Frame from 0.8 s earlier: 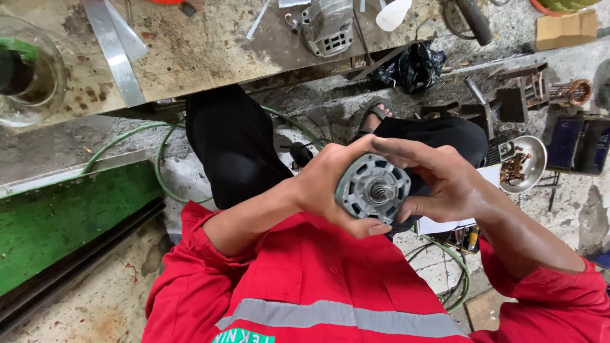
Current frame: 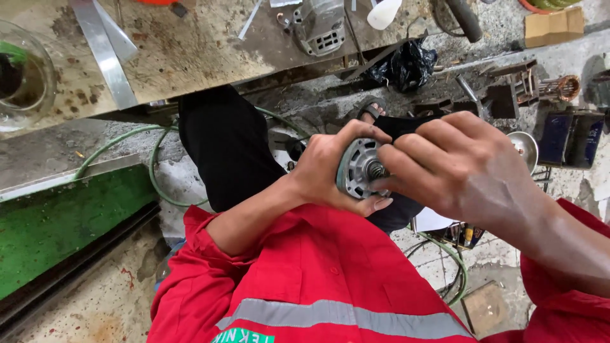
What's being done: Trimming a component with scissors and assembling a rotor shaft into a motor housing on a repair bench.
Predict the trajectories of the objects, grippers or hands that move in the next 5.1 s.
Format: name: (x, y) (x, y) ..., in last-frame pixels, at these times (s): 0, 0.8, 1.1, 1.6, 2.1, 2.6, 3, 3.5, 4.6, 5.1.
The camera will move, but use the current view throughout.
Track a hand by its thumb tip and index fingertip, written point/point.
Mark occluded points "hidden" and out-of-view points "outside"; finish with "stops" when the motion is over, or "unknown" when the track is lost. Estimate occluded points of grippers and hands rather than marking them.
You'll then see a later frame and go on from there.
green motor housing with grey end plate and rotor shaft: (366, 170) (362, 164) (369, 180) (367, 192) (368, 169) (380, 175) (380, 175) (376, 168) (363, 169) (363, 172)
left hand: (385, 199)/(383, 138) (381, 194)/(373, 130) (384, 217)/(374, 154) (382, 228)/(384, 168) (377, 218)/(382, 136) (385, 197)/(392, 119) (381, 204)/(392, 123) (388, 196)/(385, 109) (382, 207)/(376, 141) (380, 214)/(384, 145)
right hand: (374, 175)/(389, 161) (392, 215)/(375, 136) (385, 204)/(352, 167) (376, 212)/(353, 176) (389, 203)/(390, 131) (357, 206)/(372, 137) (359, 213)/(365, 143) (354, 202)/(362, 135) (384, 186)/(367, 159) (385, 184)/(368, 164)

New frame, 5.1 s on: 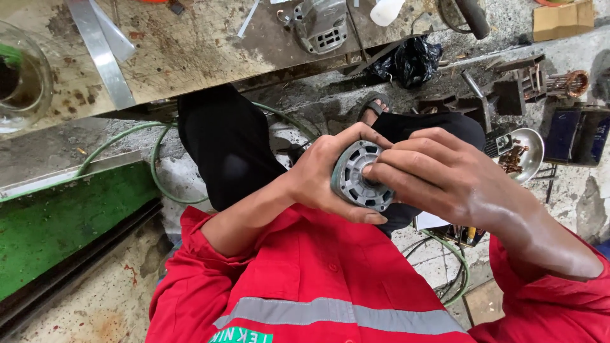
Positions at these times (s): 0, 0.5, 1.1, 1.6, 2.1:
right hand: (386, 189)/(368, 169) (394, 185)/(390, 169) (370, 194)/(392, 164) (395, 180)/(375, 165) (393, 185)/(384, 169)

